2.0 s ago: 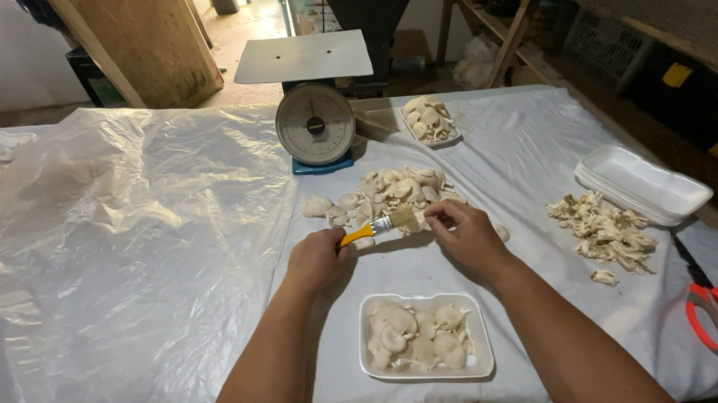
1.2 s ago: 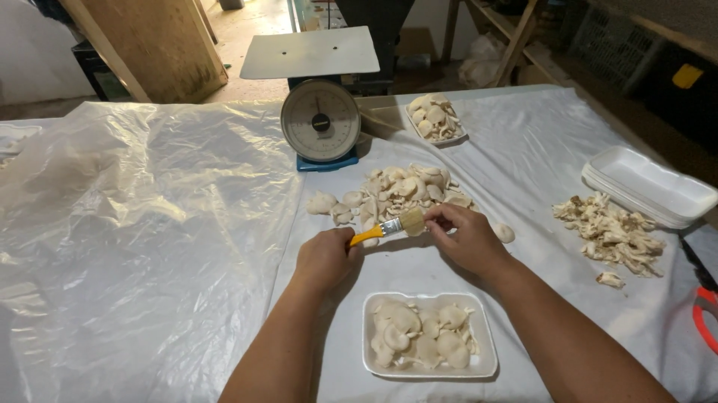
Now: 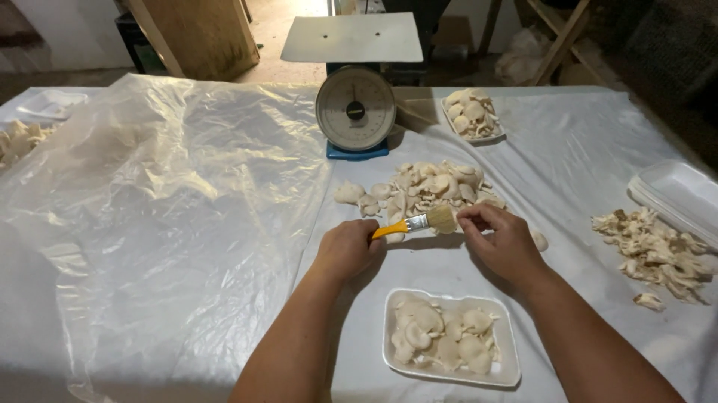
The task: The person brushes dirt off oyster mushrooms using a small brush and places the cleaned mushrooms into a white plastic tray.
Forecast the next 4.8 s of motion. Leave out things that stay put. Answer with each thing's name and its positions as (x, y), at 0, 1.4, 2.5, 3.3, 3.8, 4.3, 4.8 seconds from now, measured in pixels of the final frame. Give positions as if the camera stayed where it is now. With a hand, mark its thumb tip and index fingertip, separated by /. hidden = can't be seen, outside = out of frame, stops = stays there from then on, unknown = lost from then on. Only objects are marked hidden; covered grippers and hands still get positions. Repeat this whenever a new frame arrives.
small yellow-handled brush: (411, 225) (411, 224) (408, 224) (399, 214) (407, 219) stops
white oyster mushroom: (448, 225) (443, 225) (440, 228) (458, 210) (454, 216) (442, 225) (444, 227)
right hand: (460, 220)/(459, 215) (454, 220)/(453, 214) (450, 224)/(448, 219) (479, 210)/(475, 205) (465, 215)/(463, 210) (456, 222)/(453, 215) (456, 221)/(454, 216)

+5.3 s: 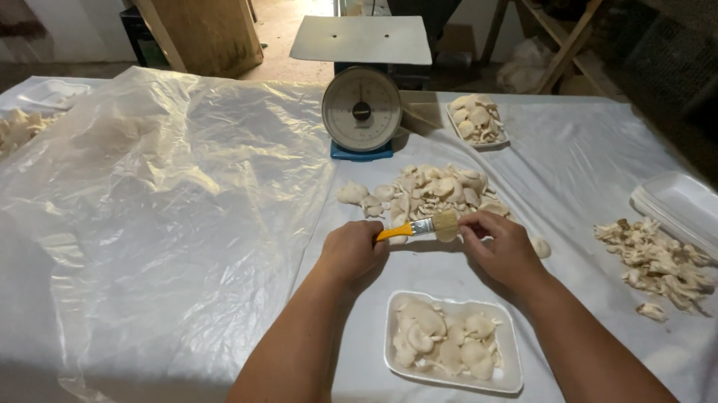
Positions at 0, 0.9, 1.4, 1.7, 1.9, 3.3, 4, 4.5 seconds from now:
small yellow-handled brush: (416, 227) (412, 223) (412, 222) (406, 214) (408, 216) (419, 225) (409, 218) (414, 220)
white oyster mushroom: (448, 232) (449, 226) (449, 227) (456, 219) (457, 222) (450, 231) (456, 225) (450, 227)
right hand: (459, 229)/(458, 223) (464, 224)/(461, 218) (462, 226)/(461, 219) (471, 222)/(468, 221) (474, 221)/(470, 219) (463, 228)/(461, 223) (469, 224)/(466, 219) (462, 225)/(459, 219)

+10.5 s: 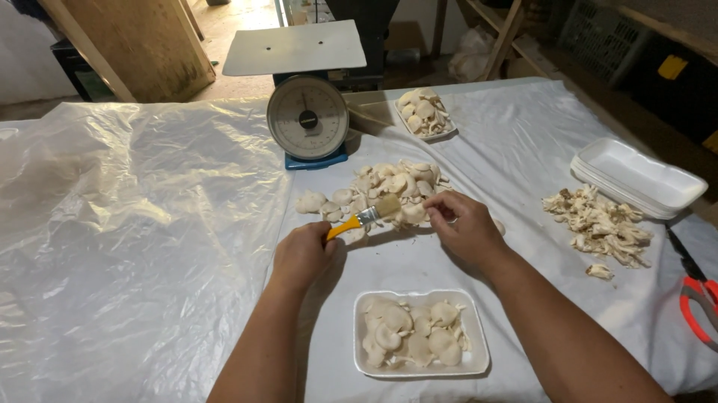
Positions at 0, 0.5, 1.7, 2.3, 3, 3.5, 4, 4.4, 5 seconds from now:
small yellow-handled brush: (361, 218) (361, 218) (363, 218) (366, 221) (374, 226) (367, 221) (367, 221) (367, 224) (372, 226)

